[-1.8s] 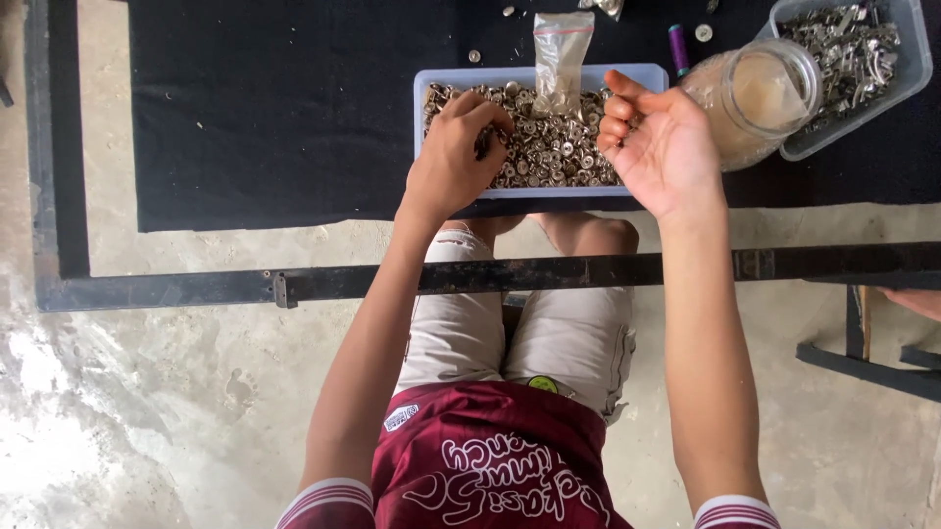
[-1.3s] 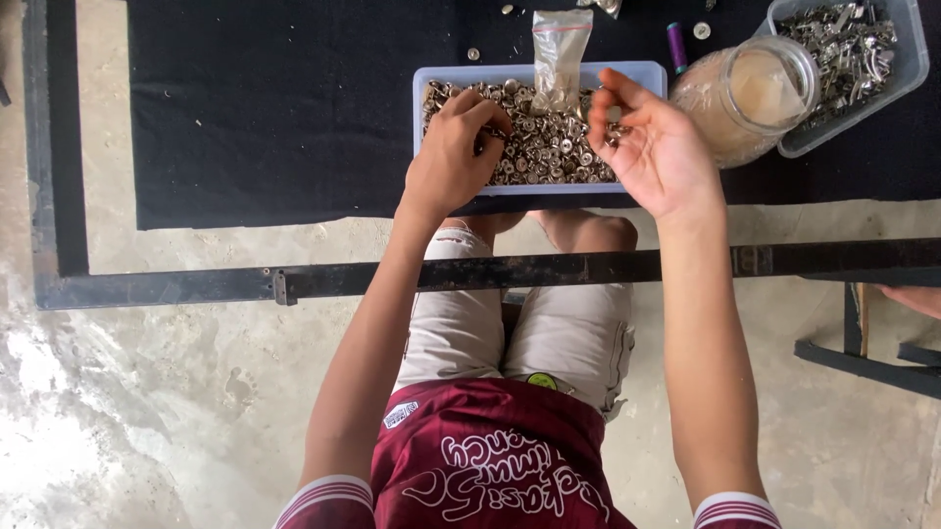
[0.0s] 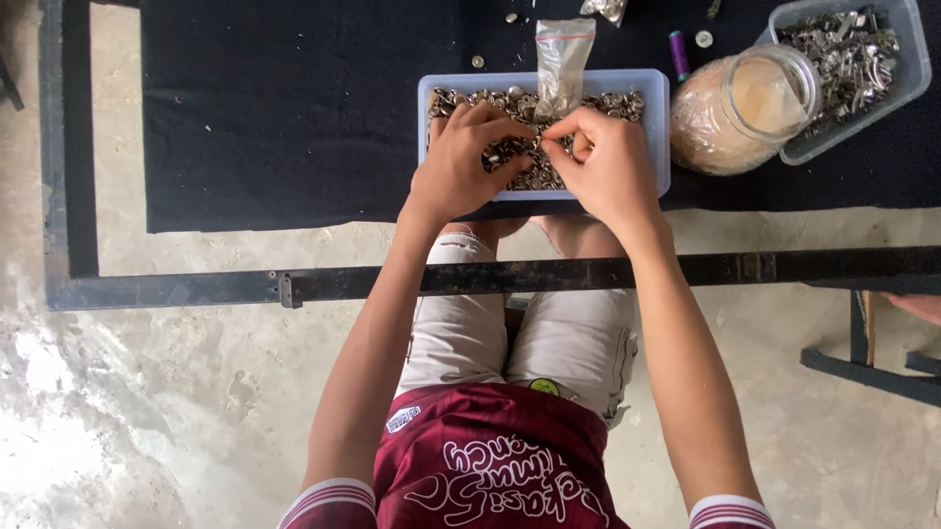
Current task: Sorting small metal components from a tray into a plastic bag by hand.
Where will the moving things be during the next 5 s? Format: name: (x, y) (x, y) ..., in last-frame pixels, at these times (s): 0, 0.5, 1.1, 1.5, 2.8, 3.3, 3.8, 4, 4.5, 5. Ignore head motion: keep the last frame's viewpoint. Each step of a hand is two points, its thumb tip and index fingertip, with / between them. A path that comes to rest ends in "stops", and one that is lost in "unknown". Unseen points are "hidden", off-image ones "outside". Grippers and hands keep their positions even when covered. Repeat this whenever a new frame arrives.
left hand: (522, 164)/(529, 136) (526, 160)/(525, 146) (530, 155)/(527, 121) (508, 153)/(513, 127) (478, 124)/(505, 89) (485, 143)/(501, 128) (518, 159)/(519, 117) (503, 135)/(517, 127) (500, 122)/(504, 101) (501, 135)/(514, 112)
right hand: (550, 147)/(549, 143) (538, 157)/(538, 152) (571, 134)/(563, 127) (639, 118)/(616, 90) (561, 163)/(562, 151) (559, 166)/(558, 154) (559, 163)/(558, 153) (560, 159)/(559, 154) (553, 162)/(548, 151) (534, 148)/(532, 134)

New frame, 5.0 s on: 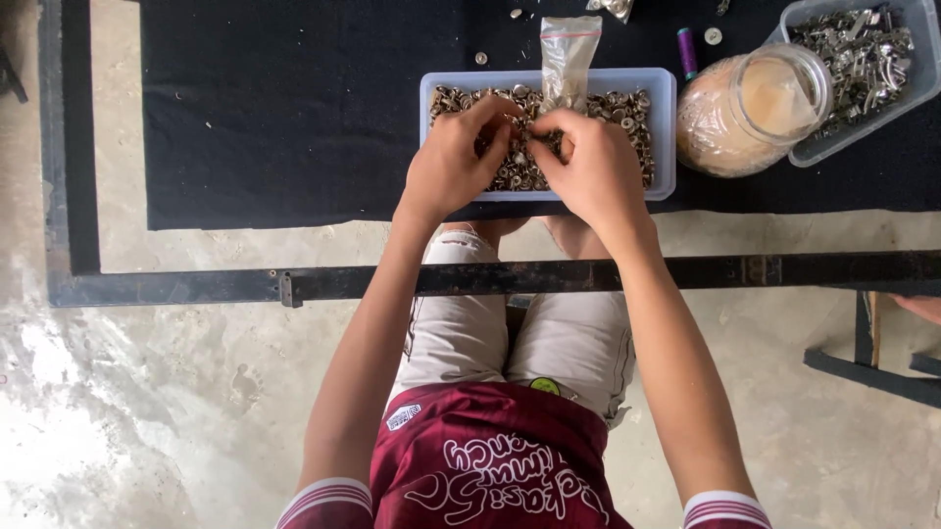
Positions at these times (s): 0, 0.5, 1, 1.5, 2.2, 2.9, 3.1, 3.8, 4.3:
left hand: (503, 134)/(516, 111) (522, 150)/(516, 111) (509, 146)/(512, 128) (511, 135)/(513, 100) (502, 135)/(512, 115) (508, 131)/(520, 105) (499, 121)/(519, 107) (503, 136)/(507, 130) (502, 122)/(507, 103)
right hand: (536, 148)/(534, 133) (656, 98)/(630, 97) (609, 126)/(574, 117) (547, 143)/(546, 136) (540, 151)/(534, 135) (513, 150)/(519, 139) (535, 130)/(538, 124) (625, 94)/(599, 96) (521, 153)/(530, 138)

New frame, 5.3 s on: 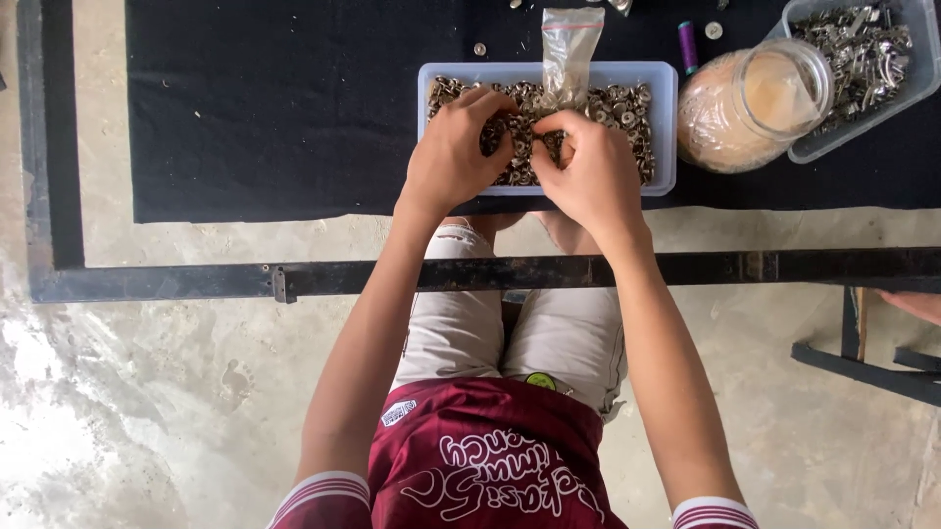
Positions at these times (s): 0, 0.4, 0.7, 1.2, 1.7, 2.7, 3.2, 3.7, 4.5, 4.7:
left hand: (502, 143)/(512, 108) (486, 122)/(514, 100) (485, 138)/(501, 120) (498, 150)/(519, 123) (505, 137)/(516, 114) (503, 143)/(510, 128) (515, 160)/(529, 131) (517, 159)/(522, 144) (522, 152)/(527, 131) (521, 147)/(530, 124)
right hand: (538, 151)/(537, 134) (526, 174)/(520, 153) (519, 156)/(518, 149) (636, 97)/(614, 91) (539, 168)/(541, 155) (539, 161)/(539, 154) (530, 154)/(529, 150) (530, 165)/(528, 145) (530, 147)/(531, 135) (535, 143)/(533, 131)

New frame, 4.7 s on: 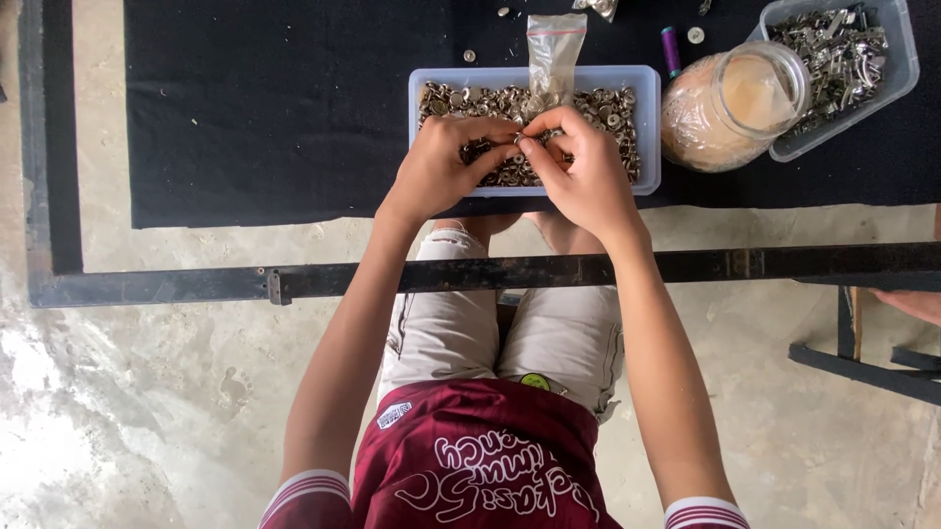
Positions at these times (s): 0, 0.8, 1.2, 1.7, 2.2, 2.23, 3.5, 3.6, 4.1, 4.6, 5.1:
small clear zip bag: (553, 62) (553, 62) (541, 58) (515, 87) (531, 126) (531, 125) (544, 110) (551, 112) (548, 114) (548, 116) (540, 110)
handful of metal snap fasteners: hidden hidden hidden hidden hidden hidden hidden (608, 134) (600, 104) (609, 99) hidden
silver snap fastener: (519, 137) (558, 100) (561, 98) (577, 114) (558, 124) (554, 124) hidden hidden hidden hidden hidden
left hand: (510, 151)/(519, 129) (507, 83)/(490, 39) (546, 62)/(527, 39) (553, 86)/(532, 64) (564, 137)/(555, 130) (564, 138)/(553, 129) (567, 138)/(568, 57) (572, 139)/(574, 57) (570, 143)/(564, 56) (575, 147)/(562, 53) (560, 131)/(552, 46)
right hand: (523, 147)/(522, 135) (560, 117)/(562, 104) (564, 112)/(565, 103) (577, 119)/(578, 114) (554, 132)/(560, 130) (553, 133)/(555, 130) (583, 102)/(577, 87) (607, 96)/(589, 77) (605, 107)/(594, 75) (586, 82)/(584, 62) (567, 82)/(558, 58)

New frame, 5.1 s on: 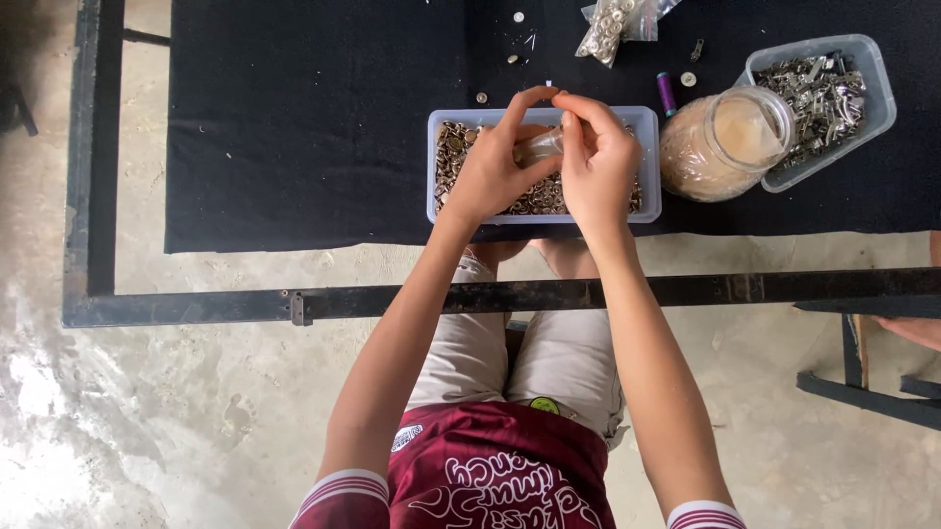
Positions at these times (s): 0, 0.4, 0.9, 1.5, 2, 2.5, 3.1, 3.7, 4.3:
small clear zip bag: (541, 145) (541, 139) (540, 138) (525, 108) (527, 115) (549, 146) (511, 111) (527, 131) (531, 141)
left hand: (558, 164)/(550, 90) (561, 152)/(550, 88) (563, 150)/(550, 118) (530, 110)/(535, 93) (532, 119)/(536, 102) (572, 171)/(564, 133) (530, 107)/(523, 91) (534, 157)/(543, 121) (535, 162)/(546, 135)
right hand: (565, 121)/(556, 100) (575, 144)/(553, 105) (583, 148)/(585, 115) (562, 199)/(569, 173) (572, 178)/(568, 168) (579, 141)/(576, 132) (566, 176)/(568, 151) (563, 176)/(556, 162) (562, 198)/(566, 189)

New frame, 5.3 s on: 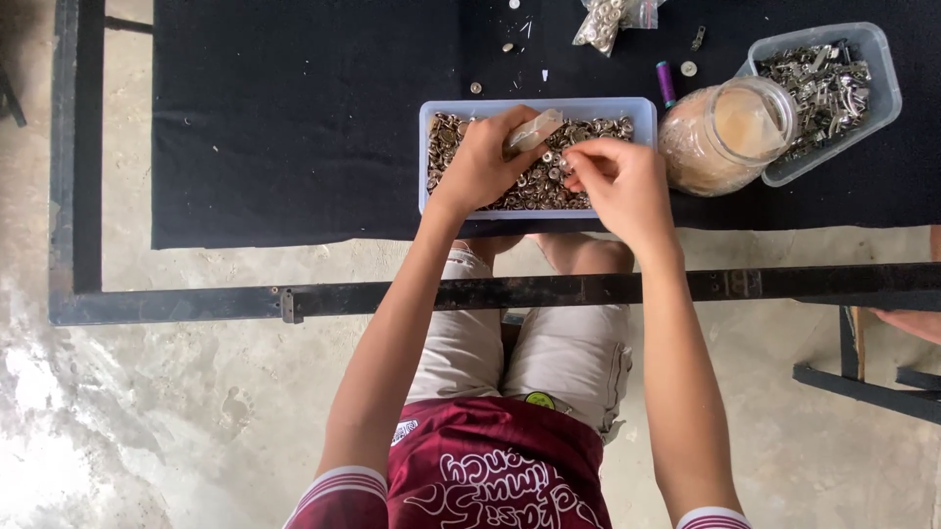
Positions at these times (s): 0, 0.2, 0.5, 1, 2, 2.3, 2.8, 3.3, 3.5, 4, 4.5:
small clear zip bag: (532, 132) (531, 130) (534, 136) (541, 150) (489, 98) (478, 98) stops
silver snap fastener: (566, 163) (563, 156) (572, 139) (566, 137) hidden hidden hidden hidden hidden hidden hidden
left hand: (537, 153)/(545, 129) (540, 152)/(546, 127) (555, 155)/(556, 122) (566, 180)/(565, 140) (491, 88)/(494, 72) (481, 100)/(437, 46) (534, 154)/(545, 147) (554, 170)/(561, 154) (554, 166)/(562, 153) (550, 163)/(556, 155) (536, 149)/(551, 123)
right hand: (575, 159)/(567, 154) (573, 157)/(566, 150) (582, 139)/(577, 129) (572, 138)/(570, 126) (568, 186)/(563, 164) (588, 169)/(593, 135) (582, 173)/(567, 138) (572, 176)/(573, 153) (570, 172)/(571, 156) (596, 154)/(575, 152) (568, 203)/(571, 199)

